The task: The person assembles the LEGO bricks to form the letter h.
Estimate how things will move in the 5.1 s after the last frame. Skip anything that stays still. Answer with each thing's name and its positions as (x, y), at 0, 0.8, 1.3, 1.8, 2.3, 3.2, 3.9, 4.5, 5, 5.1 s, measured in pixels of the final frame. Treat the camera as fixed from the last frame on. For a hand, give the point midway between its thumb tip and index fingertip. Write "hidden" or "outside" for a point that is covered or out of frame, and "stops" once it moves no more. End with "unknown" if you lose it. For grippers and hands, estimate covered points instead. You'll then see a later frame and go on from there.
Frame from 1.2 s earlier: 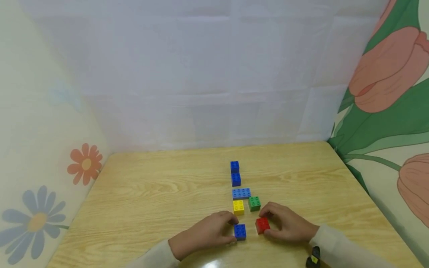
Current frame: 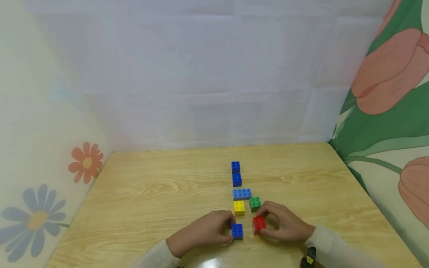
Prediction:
red square brick: (259, 224) (255, 217) (250, 214) (248, 212) (243, 213) (239, 218) (236, 220) stops
right hand: (243, 221) (239, 214) (235, 211) (232, 207) (230, 210) (226, 214) (224, 217) (222, 220) stops

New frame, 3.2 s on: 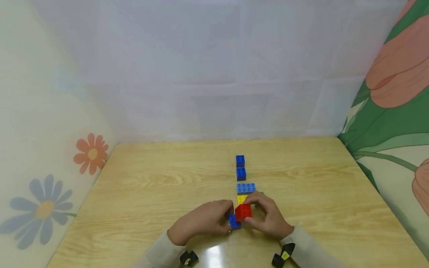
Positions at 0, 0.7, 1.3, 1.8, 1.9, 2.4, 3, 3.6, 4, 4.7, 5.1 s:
right hand: (230, 208) (227, 212) (226, 214) (225, 215) (225, 214) (225, 215) stops

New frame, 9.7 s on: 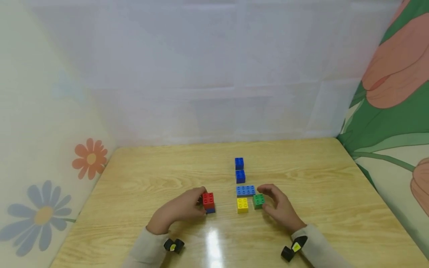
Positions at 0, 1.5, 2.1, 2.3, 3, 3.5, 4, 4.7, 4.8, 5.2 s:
green square brick: (259, 201) (259, 201) (259, 201) (259, 201) (259, 201) (259, 201) (257, 201) (251, 202) (248, 203) (245, 202)
left hand: (191, 205) (223, 197) (227, 203) stops
right hand: (246, 194) (244, 195) (244, 196) (244, 196) (245, 197) (245, 198) (243, 197) (237, 199) (235, 199) (232, 199)

